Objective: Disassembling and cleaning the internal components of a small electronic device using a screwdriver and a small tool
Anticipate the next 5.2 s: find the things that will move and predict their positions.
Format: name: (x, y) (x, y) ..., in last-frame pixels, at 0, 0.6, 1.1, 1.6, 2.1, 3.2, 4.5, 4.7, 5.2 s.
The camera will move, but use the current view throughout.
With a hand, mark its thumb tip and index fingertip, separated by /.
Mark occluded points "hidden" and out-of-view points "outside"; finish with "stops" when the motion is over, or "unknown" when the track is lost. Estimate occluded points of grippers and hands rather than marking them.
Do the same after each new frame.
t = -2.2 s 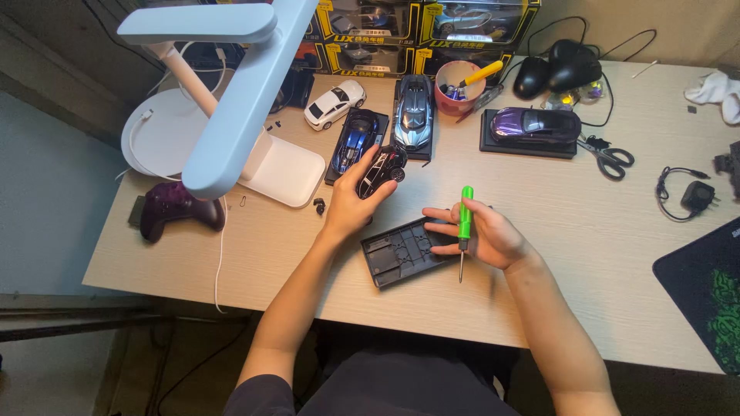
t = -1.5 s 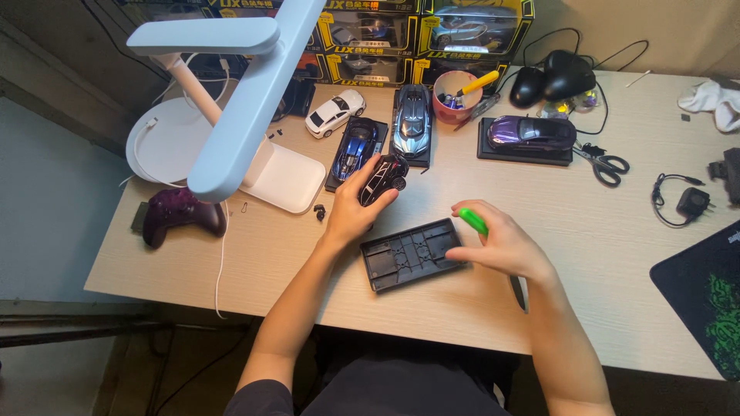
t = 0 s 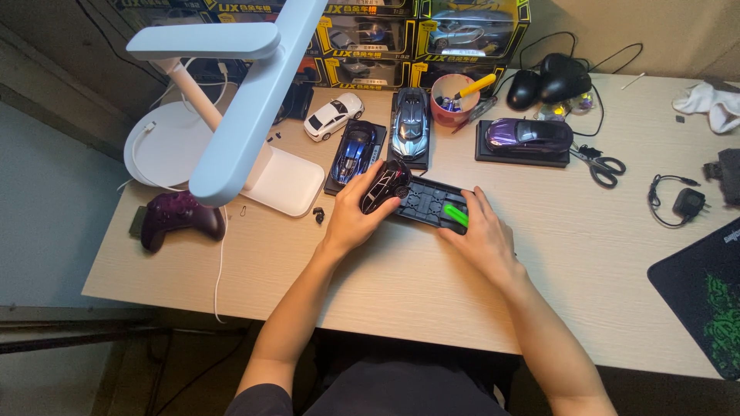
green-handled screwdriver: (459, 216) (474, 209) (498, 204) (493, 204) (460, 235) (442, 250) stops
black model car body shell: (385, 186) (391, 193) (423, 247) stops
left hand: (399, 203)/(381, 160) (405, 211)/(389, 166) (424, 270)/(436, 229) (425, 270)/(441, 231) (426, 269)/(441, 229) (417, 275)/(432, 226) (405, 272)/(418, 223) (404, 270)/(416, 223) (404, 270)/(410, 229)
right hand: (441, 232)/(462, 192) (457, 215)/(475, 188) (475, 203)/(494, 184) (471, 204)/(489, 185) (434, 255)/(442, 215) (433, 268)/(428, 220) stops

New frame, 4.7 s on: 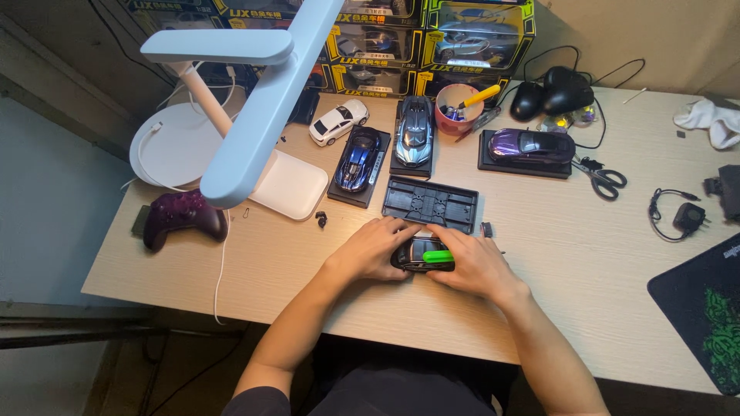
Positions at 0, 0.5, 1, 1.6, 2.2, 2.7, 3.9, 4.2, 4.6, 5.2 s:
green-handled screwdriver: (442, 257) (441, 256) (441, 255) (444, 254) (449, 253) (482, 247) (584, 222) (582, 220) (555, 215) (443, 255)
black model car body shell: (423, 253) (423, 253) (423, 252) (425, 251) (426, 246) (436, 232) (551, 220) (549, 219) (557, 221) (557, 221)
left hand: (405, 276)/(419, 229) (405, 275)/(412, 235) (405, 276)/(410, 234) (410, 275)/(414, 233) (408, 271)/(418, 224) (417, 262)/(406, 189) (417, 269)/(412, 238) (419, 269)/(410, 239) (421, 268)/(423, 239) (422, 267)/(419, 241)
right hand: (432, 275)/(429, 227) (432, 274)/(430, 226) (434, 273)/(430, 227) (438, 272)/(432, 228) (437, 268)/(437, 228) (453, 256)/(459, 219) (552, 246)/(577, 212) (549, 244)/(579, 209) (526, 226)/(544, 202) (439, 281)/(435, 226)

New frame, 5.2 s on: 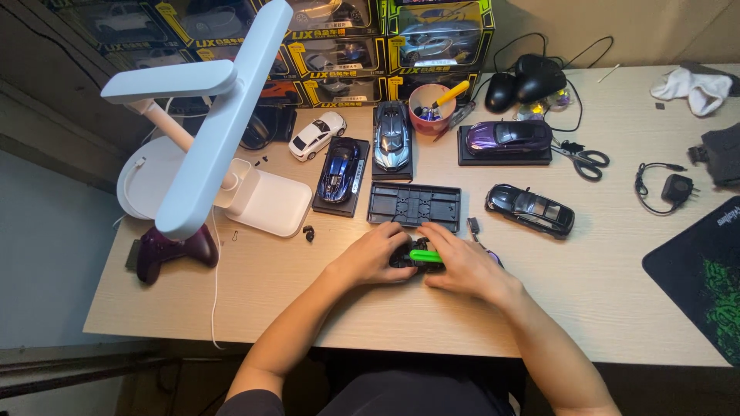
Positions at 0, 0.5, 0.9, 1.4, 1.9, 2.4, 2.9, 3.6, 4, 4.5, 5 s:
green-handled screwdriver: (430, 257) (430, 256) (425, 261) (426, 266) (426, 267) (427, 262) (432, 261) (431, 270) (422, 277) (447, 256) (430, 267)
left hand: (412, 271)/(406, 245) (408, 274)/(402, 245) (404, 278)/(401, 251) (407, 281)/(408, 247) (407, 285)/(402, 252) (405, 285)/(401, 253) (412, 285)/(410, 251) (413, 283)/(409, 252) (411, 285)/(405, 252) (398, 289)/(402, 250) (405, 287)/(405, 255)
right hand: (429, 283)/(419, 229) (429, 277)/(419, 227) (427, 283)/(412, 240) (425, 288)/(417, 245) (427, 285)/(418, 248) (426, 286)/(417, 247) (432, 282)/(427, 248) (441, 285)/(425, 248) (437, 287)/(421, 250) (446, 275)/(437, 241) (433, 282)/(424, 252)

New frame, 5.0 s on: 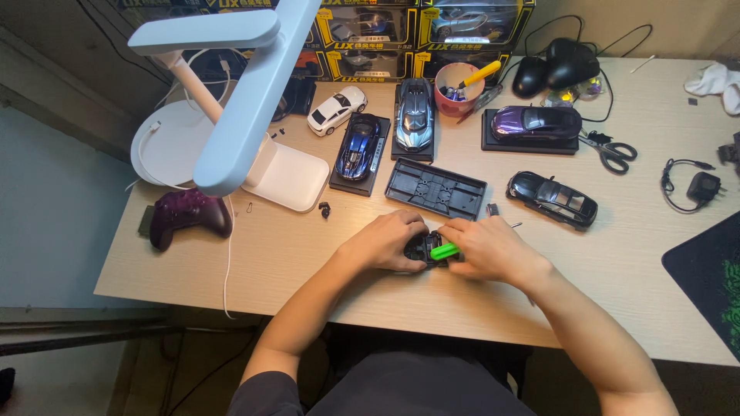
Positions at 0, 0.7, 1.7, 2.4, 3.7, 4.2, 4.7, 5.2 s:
green-handled screwdriver: (449, 250) (430, 256) (441, 251) (446, 245) (478, 259) (494, 236) (473, 242) (465, 235)
model car chassis with wheels and wiring: (417, 251) (420, 248) (420, 250) (419, 252) (383, 237) (378, 237) (385, 236) (370, 225)
black model car interior insert: (431, 246) (426, 243) (432, 243) (436, 248) (450, 251) (431, 246) stops
purple and black toothbrush: (493, 211) (493, 211) (493, 211) (493, 211) (493, 211) (493, 211) (493, 211) (510, 208)
left hand: (422, 267)/(423, 236) (421, 268)/(422, 236) (421, 269)/(419, 236) (421, 270)/(418, 235) (378, 264)/(359, 232) (375, 264)/(356, 236) (383, 266)/(368, 223) (386, 240)/(376, 216)
right hand: (451, 265)/(443, 234) (445, 263)/(443, 240) (454, 266)/(453, 239) (449, 263)/(449, 229) (466, 276)/(472, 245) (491, 259)/(492, 230) (480, 251)/(476, 243) (485, 233)/(487, 228)

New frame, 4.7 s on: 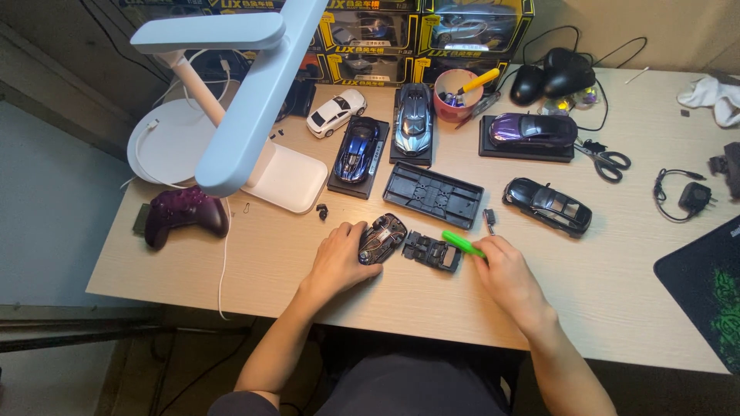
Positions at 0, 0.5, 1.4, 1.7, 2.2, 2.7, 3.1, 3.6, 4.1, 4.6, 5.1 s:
model car chassis with wheels and wiring: (380, 239) (366, 228) (414, 188) (424, 159) (417, 178) stops
purple and black toothbrush: (490, 221) (501, 214) (549, 145) (504, 85) (396, 62) (380, 34) (382, 30) (381, 27) (405, 59) (399, 57) (384, 25)
left hand: (378, 269)/(363, 226) (381, 243)/(371, 219) (386, 167)/(424, 169) (403, 147)/(433, 147) (398, 164)/(417, 159) (396, 163)/(414, 160) (397, 168)/(412, 161) (391, 167)/(406, 160) (400, 161)/(421, 160) (397, 161)/(418, 159) (395, 163)/(412, 161)
right hand: (474, 255)/(470, 248) (479, 238)/(481, 233) (548, 208)/(545, 194) (520, 159)/(505, 126) (459, 166)/(440, 160) (454, 179)/(438, 180) (457, 180)/(442, 183) (451, 186)/(441, 190) (455, 169)/(444, 173) (455, 171)/(444, 176) (455, 188)/(443, 190)

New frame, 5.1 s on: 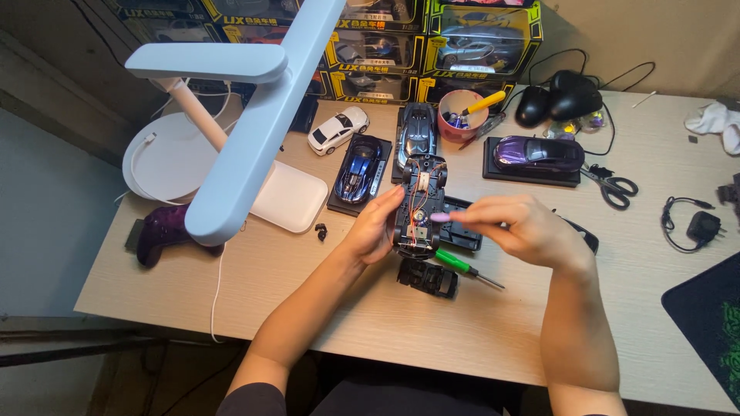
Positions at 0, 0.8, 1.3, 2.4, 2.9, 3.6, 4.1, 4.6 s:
purple and black toothbrush: (449, 217) (449, 225) (451, 228) (453, 215) (456, 220) (462, 218) (458, 211) (462, 207)
left hand: (400, 190)/(418, 188) (406, 191)/(427, 186) (407, 194)/(427, 190) (406, 198)/(422, 189) (409, 199)/(426, 192) (400, 195)/(416, 189) (409, 197)/(431, 194) (416, 200)/(439, 195)
right hand: (464, 222)/(452, 224) (465, 226)/(455, 234) (468, 231)/(456, 237) (473, 219)/(459, 223) (475, 225)/(463, 230) (481, 223)/(466, 229) (477, 214)/(464, 219) (479, 211)/(465, 214)

